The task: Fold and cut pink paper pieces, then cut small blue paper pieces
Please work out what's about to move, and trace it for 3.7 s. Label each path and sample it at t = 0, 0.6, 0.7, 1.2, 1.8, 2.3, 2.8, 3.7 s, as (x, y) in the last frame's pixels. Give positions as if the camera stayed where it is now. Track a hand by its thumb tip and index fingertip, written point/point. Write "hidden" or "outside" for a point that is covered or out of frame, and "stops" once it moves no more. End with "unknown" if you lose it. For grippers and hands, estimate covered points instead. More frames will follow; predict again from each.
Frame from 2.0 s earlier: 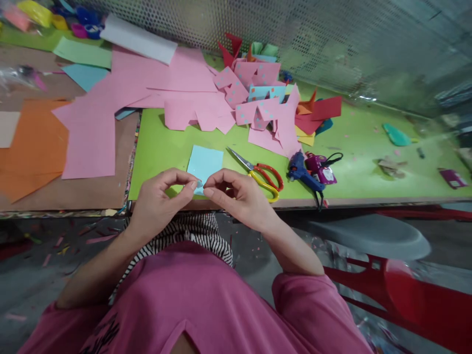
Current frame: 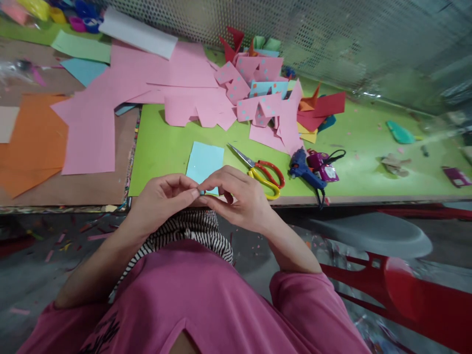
small folded blue paper piece: (202, 192) (203, 186) (197, 179) (184, 164) (176, 155) (177, 157) (176, 158) (173, 171)
scissors with red and yellow handles: (256, 168) (256, 168) (256, 168) (257, 168) (224, 202) (223, 201) (225, 203) (223, 205)
left hand: (203, 190)/(196, 192) (200, 184)/(199, 186) (199, 174)/(193, 181) (188, 160)/(184, 166) (175, 154)/(174, 157) (177, 153)/(174, 159) (176, 152)/(174, 163) (172, 166)/(168, 172)
right hand: (200, 198)/(197, 192) (209, 184)/(210, 186) (229, 174)/(228, 170) (264, 184)/(263, 169) (222, 217)/(215, 215) (215, 196)/(215, 210) (219, 201)/(215, 214) (239, 230)/(217, 222)

